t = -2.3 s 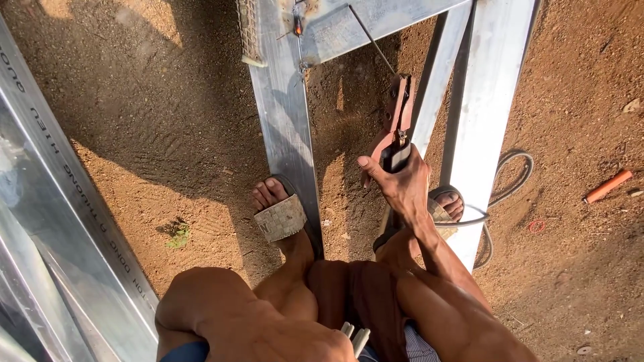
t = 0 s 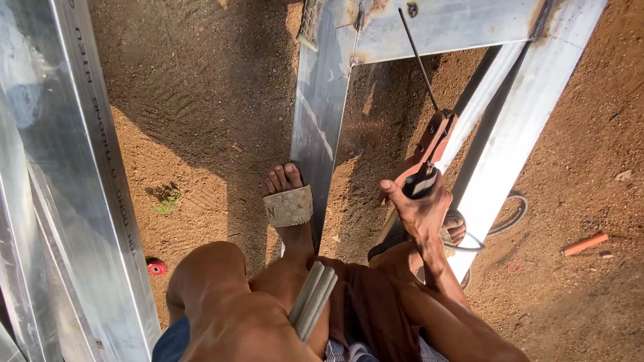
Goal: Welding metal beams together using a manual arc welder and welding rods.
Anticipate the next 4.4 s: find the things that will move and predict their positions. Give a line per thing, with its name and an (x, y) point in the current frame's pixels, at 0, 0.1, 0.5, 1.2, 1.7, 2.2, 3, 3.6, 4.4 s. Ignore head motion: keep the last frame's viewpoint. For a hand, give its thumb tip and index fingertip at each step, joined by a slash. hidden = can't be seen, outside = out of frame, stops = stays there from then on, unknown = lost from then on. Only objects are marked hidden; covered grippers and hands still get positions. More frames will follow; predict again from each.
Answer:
red and black electrode holder: (428, 159) (425, 167) (404, 169) (393, 161) (391, 155) stops
bundle of welding rods: hidden hidden (347, 144) (403, 170) (401, 162) stops
right hand: (383, 185)/(419, 179) (385, 188)/(419, 192) (367, 196)/(406, 185) (370, 193)/(402, 178) (365, 188)/(400, 173) stops

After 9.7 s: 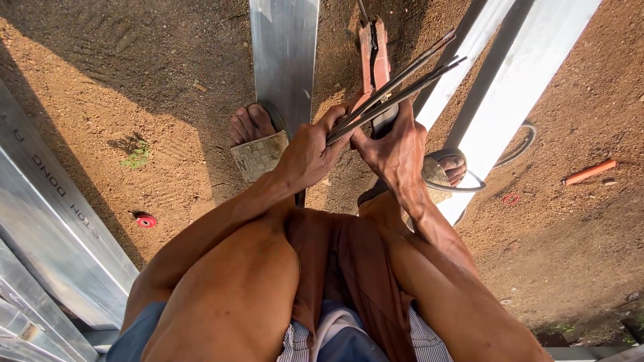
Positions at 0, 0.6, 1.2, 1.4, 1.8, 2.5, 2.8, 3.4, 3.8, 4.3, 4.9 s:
left hand: (349, 134)/(349, 119) (349, 135)/(350, 119) (348, 129)/(352, 110) (349, 134)/(349, 117) (346, 132)/(349, 115) (346, 133)/(350, 117) (352, 126)/(354, 110) (345, 132)/(348, 119) (348, 136)/(348, 121) (351, 126)/(356, 106) (345, 133)/(348, 119)

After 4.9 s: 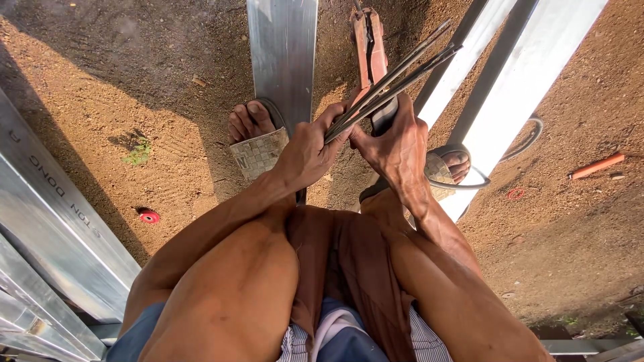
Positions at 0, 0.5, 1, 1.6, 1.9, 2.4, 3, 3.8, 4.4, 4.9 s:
red and black electrode holder: (373, 67) (376, 71) (377, 73) (371, 67) (373, 70) (370, 68) (371, 67) (370, 68) (420, 76) (506, 100)
bundle of welding rods: (388, 85) (391, 88) (392, 91) (386, 86) (388, 87) (385, 87) (386, 86) (386, 87) (434, 78) (490, 72)
left hand: (346, 131)/(348, 116) (346, 131)/(347, 119) (347, 132)/(349, 118) (346, 128)/(347, 111) (344, 132)/(347, 116) (348, 128)/(348, 114) (344, 130)/(347, 115) (351, 124)/(354, 106) (385, 150)/(386, 106) (449, 132)/(459, 110)
right hand: (342, 124)/(387, 101) (347, 128)/(390, 105) (345, 128)/(391, 101) (344, 124)/(387, 102) (344, 127)/(387, 101) (344, 127)/(386, 105) (345, 126)/(388, 100) (344, 130)/(385, 102) (378, 146)/(420, 97) (441, 135)/(443, 141)

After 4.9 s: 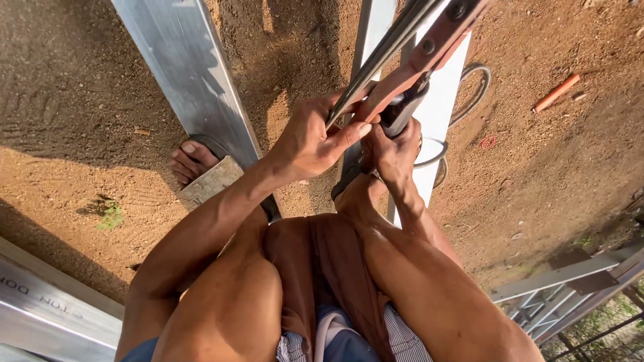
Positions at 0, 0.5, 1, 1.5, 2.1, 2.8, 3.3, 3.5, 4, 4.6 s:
red and black electrode holder: (415, 75) (400, 67) (405, 51) (396, 41) (400, 38) (396, 37) (403, 35) (407, 38) (503, 179) (328, 58)
bundle of welding rods: (380, 58) (428, 123) (427, 60) (406, 63) (406, 97) (405, 88) (408, 88) (411, 88) (333, 101) (217, 9)
left hand: (363, 126)/(367, 102) (377, 146)/(365, 85) (392, 128)/(370, 55) (373, 125)/(352, 51) (369, 128)/(351, 48) (368, 126)/(349, 49) (370, 127)/(352, 50) (374, 129)/(357, 54) (359, 149)/(385, 152) (246, 87)/(258, 102)
right hand: (368, 126)/(371, 130) (370, 120)/(397, 110) (369, 100)/(397, 91) (369, 93)/(379, 91) (369, 82)/(384, 95) (373, 84)/(377, 88) (374, 77)/(379, 92) (380, 84)/(387, 67) (493, 207)/(465, 226) (278, 90)/(287, 95)

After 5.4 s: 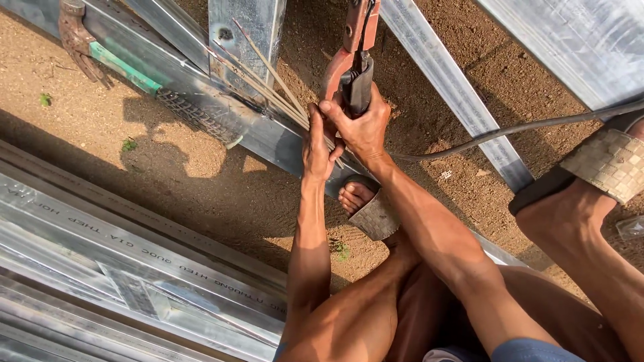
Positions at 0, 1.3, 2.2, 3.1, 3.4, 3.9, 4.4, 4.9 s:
left hand: (310, 113)/(325, 97) (306, 109)/(318, 96) (305, 111)/(313, 95) (308, 106)/(312, 92) (306, 105)/(312, 93) (306, 107)/(306, 95) (306, 105)/(322, 90) (306, 108)/(305, 96)
right hand: (326, 105)/(352, 93) (321, 99)/(350, 89) (316, 101)/(347, 91) (318, 95)/(349, 92) stops

